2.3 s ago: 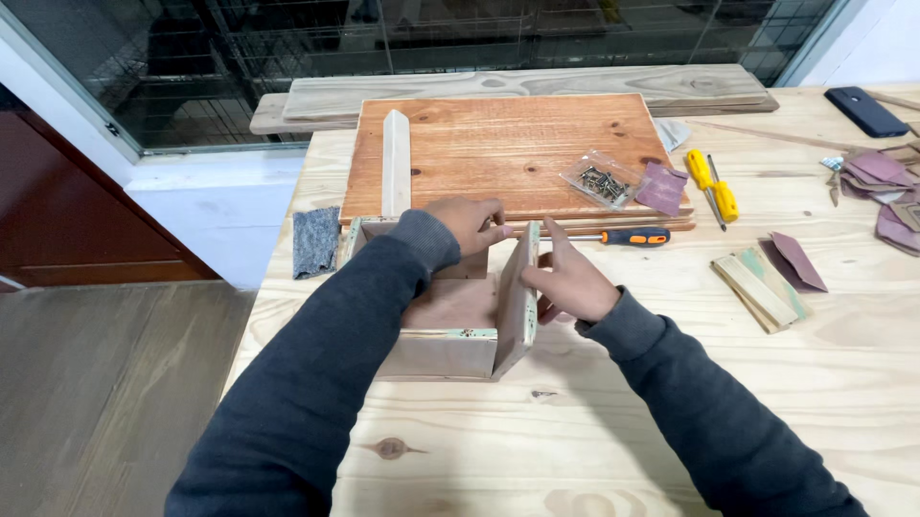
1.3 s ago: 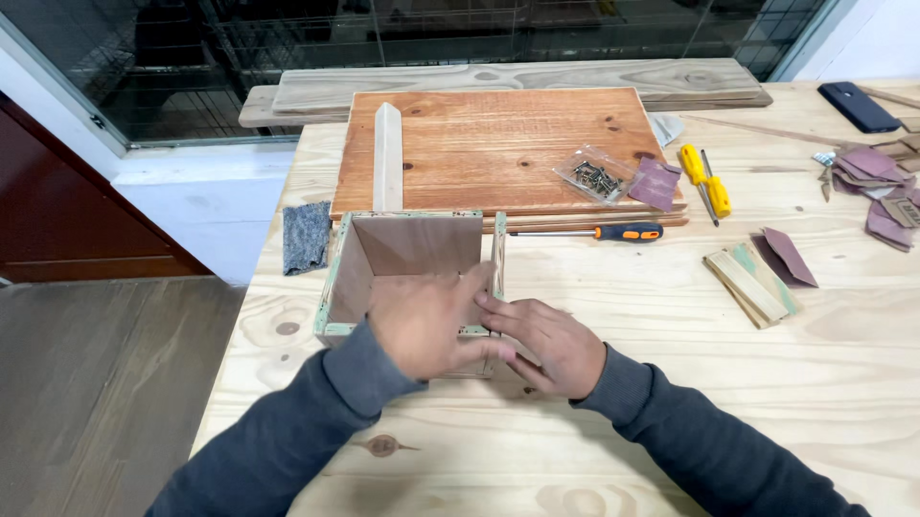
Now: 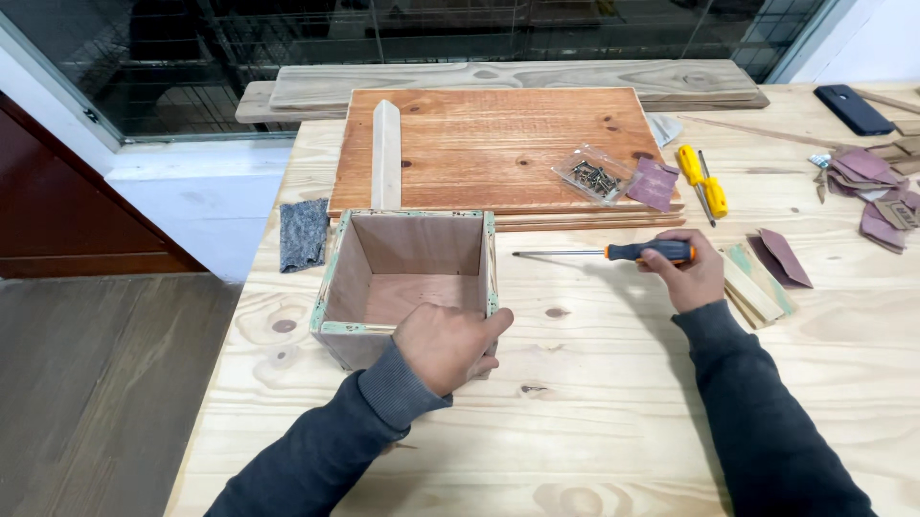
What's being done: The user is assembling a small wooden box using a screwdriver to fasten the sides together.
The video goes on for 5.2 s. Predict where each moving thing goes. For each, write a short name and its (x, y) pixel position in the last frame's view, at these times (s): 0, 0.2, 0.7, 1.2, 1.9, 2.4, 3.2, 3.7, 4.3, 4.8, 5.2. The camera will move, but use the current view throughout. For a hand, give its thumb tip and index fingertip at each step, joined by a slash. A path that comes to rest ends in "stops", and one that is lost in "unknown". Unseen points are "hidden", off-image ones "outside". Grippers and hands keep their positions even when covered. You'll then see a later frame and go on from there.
small plywood box: (405, 287) (407, 282) (407, 251) stops
square plywood panel: (489, 280) (488, 275) (481, 238) stops
black and orange screwdriver: (607, 251) (628, 280) (596, 308) (597, 299) (596, 298) (592, 297) (589, 296) (590, 288) stops
left hand: (486, 366)/(494, 329) (489, 358)/(489, 328) (493, 305)/(493, 269) (495, 296)/(496, 261) stops
right hand: (648, 253)/(663, 234) (696, 257)/(707, 252) (657, 287)/(670, 282) (656, 282)/(667, 278) (655, 280)/(665, 277) (647, 280)/(651, 276) (656, 264)/(641, 263) (651, 295)/(647, 252) (654, 287)/(652, 251) (651, 273)/(643, 264) (658, 295)/(652, 254)

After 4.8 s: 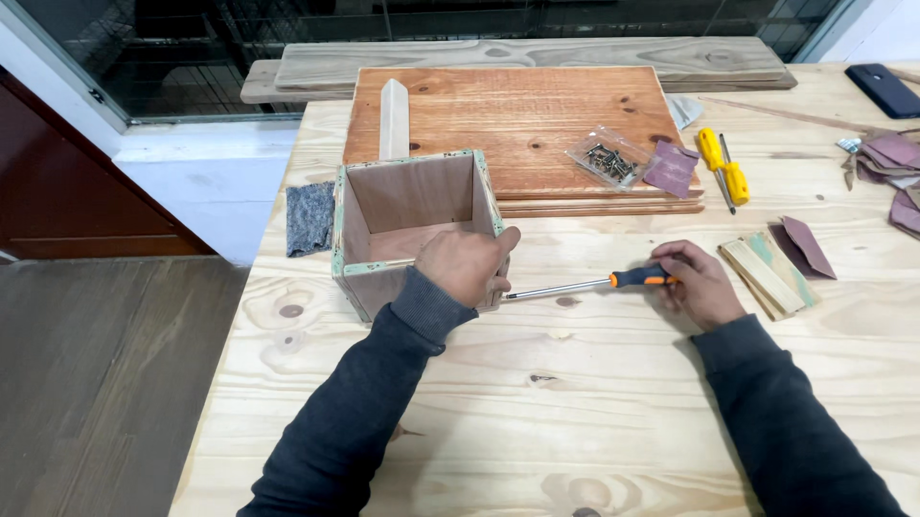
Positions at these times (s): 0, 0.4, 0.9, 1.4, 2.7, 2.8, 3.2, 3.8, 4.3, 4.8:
small plywood box: (414, 233) (414, 232) (412, 232) (410, 234) (401, 237) (402, 238) (409, 244) (413, 245) (411, 249) (414, 260)
square plywood panel: (487, 218) (487, 218) (486, 218) (486, 220) (531, 230) (549, 223) (696, 285) (660, 262) stops
black and orange screwdriver: (607, 281) (609, 278) (623, 289) (606, 253) (606, 253) (606, 253) (606, 253) (605, 250) (661, 268) (762, 294)
left hand: (504, 287)/(504, 249) (503, 288)/(505, 248) (506, 288)/(497, 250) (502, 290)/(502, 250) (531, 274)/(521, 239) (541, 280)/(540, 234) (558, 305)/(565, 297) (406, 295)/(389, 258) (386, 296)/(362, 282) (400, 308)/(370, 297)
right hand: (665, 262)/(656, 252) (672, 284)/(666, 242) (688, 287)/(673, 268) (507, 298)/(512, 302) (548, 240)/(549, 262) (567, 250)/(547, 267) (730, 287)/(731, 289) (636, 264)/(622, 237) (659, 291)/(674, 279) (722, 315)/(747, 304)

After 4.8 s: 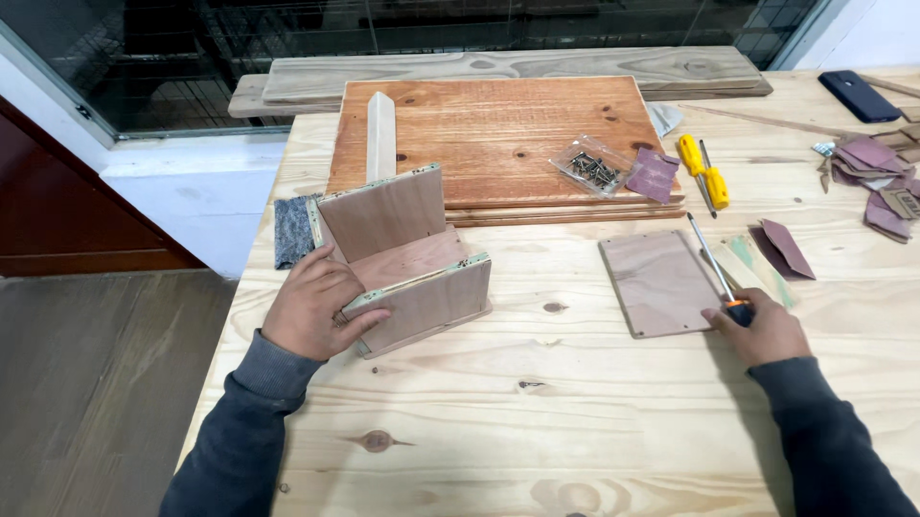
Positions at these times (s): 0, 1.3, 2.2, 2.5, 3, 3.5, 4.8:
small plywood box: (402, 264) (432, 303) (481, 295) (469, 245) (432, 244) (423, 245) (424, 246)
black and orange screwdriver: (722, 281) (619, 309) (642, 288) (642, 283) (699, 234) (657, 221) (640, 239)
left hand: (389, 312)/(360, 302) (387, 352)/(373, 321) (474, 382)/(436, 330) (427, 267)/(409, 248) (398, 270)/(387, 253) (394, 287)/(381, 271) (406, 295)/(366, 248)
right hand: (707, 312)/(731, 300) (644, 336)/(637, 305) (655, 333)/(646, 293) (657, 310)/(657, 275) (754, 210)/(771, 202) (744, 188)/(745, 191) (789, 202)/(711, 224)

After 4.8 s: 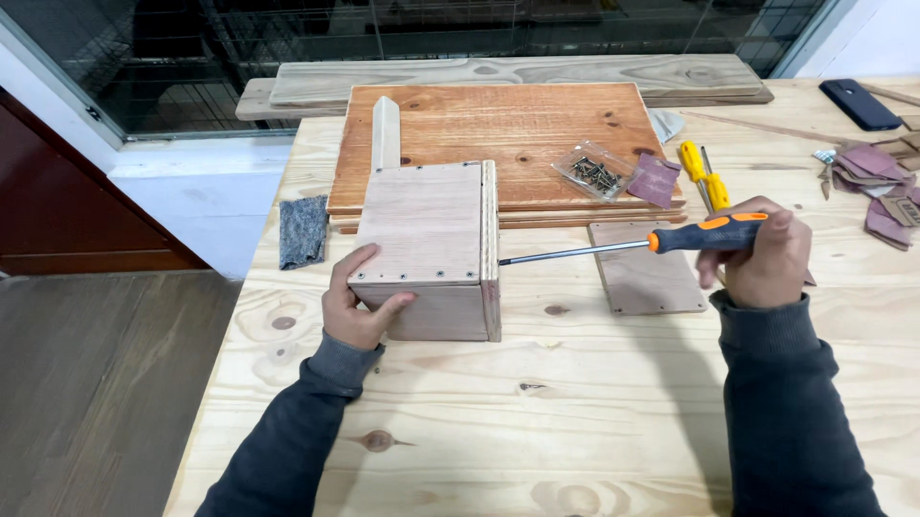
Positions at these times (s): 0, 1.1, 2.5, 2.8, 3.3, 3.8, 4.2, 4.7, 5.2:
black and orange screwdriver: (644, 243) (646, 248) (635, 207) (636, 206) (636, 207) (638, 208) (627, 212) (623, 219) (620, 226)
left hand: (410, 298)/(372, 251) (410, 298)/(374, 252) (412, 297)/(377, 251) (411, 295)/(376, 250) (411, 294)/(376, 250) (374, 283)/(374, 247) (392, 251)/(360, 193) stops
right hand: (790, 210)/(713, 231) (740, 213)/(730, 212) (736, 179)/(732, 187) (740, 181)/(735, 187) (737, 183)/(734, 189) (730, 206)/(737, 182) (716, 179)/(704, 209) (683, 191)/(696, 235) (673, 190)/(669, 247)

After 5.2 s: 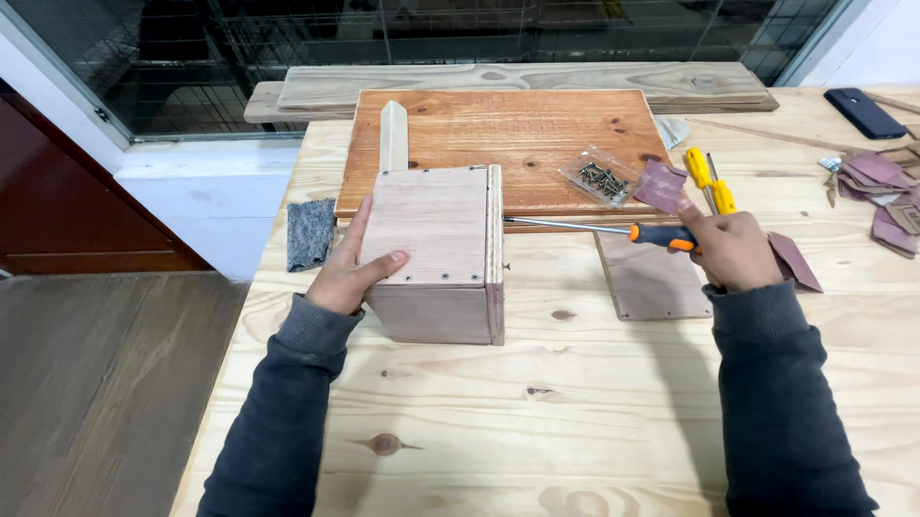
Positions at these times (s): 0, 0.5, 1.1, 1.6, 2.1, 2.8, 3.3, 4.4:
right hand: (680, 196)/(676, 253) (667, 202)/(667, 264) (707, 201)/(709, 237) (720, 209)/(717, 244) (699, 210)/(709, 245) (641, 270)/(668, 272) (644, 267)/(675, 262) (721, 213)/(698, 233)

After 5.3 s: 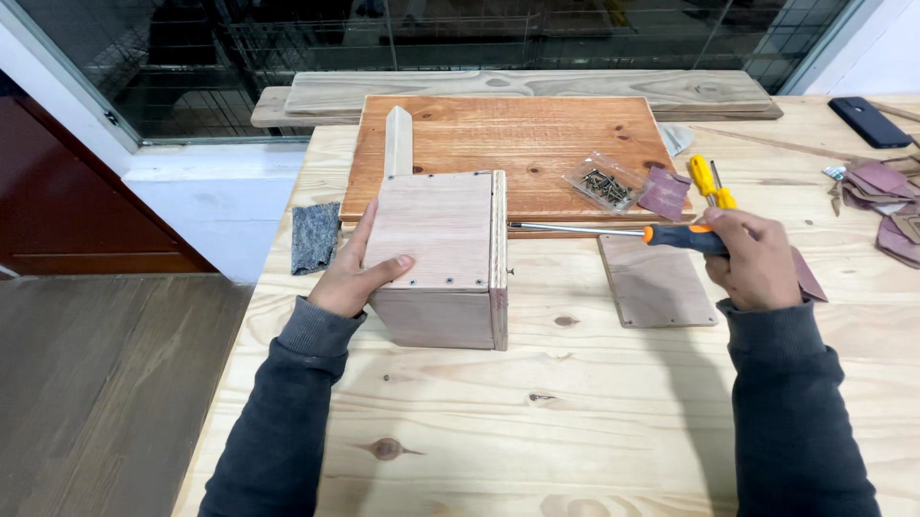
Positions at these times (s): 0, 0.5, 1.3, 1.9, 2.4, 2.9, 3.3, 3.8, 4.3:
black and orange screwdriver: (641, 233) (645, 243) (640, 246) (641, 249) (638, 266) (641, 273) (643, 269) (646, 260) (641, 268)
right hand: (712, 219)/(700, 233) (713, 237)/(705, 244) (728, 243)/(712, 248) (702, 247)/(698, 249) (685, 280)/(670, 275) (684, 307)/(680, 268) (689, 297)/(676, 256) (688, 282)/(698, 249) (667, 295)/(690, 263)

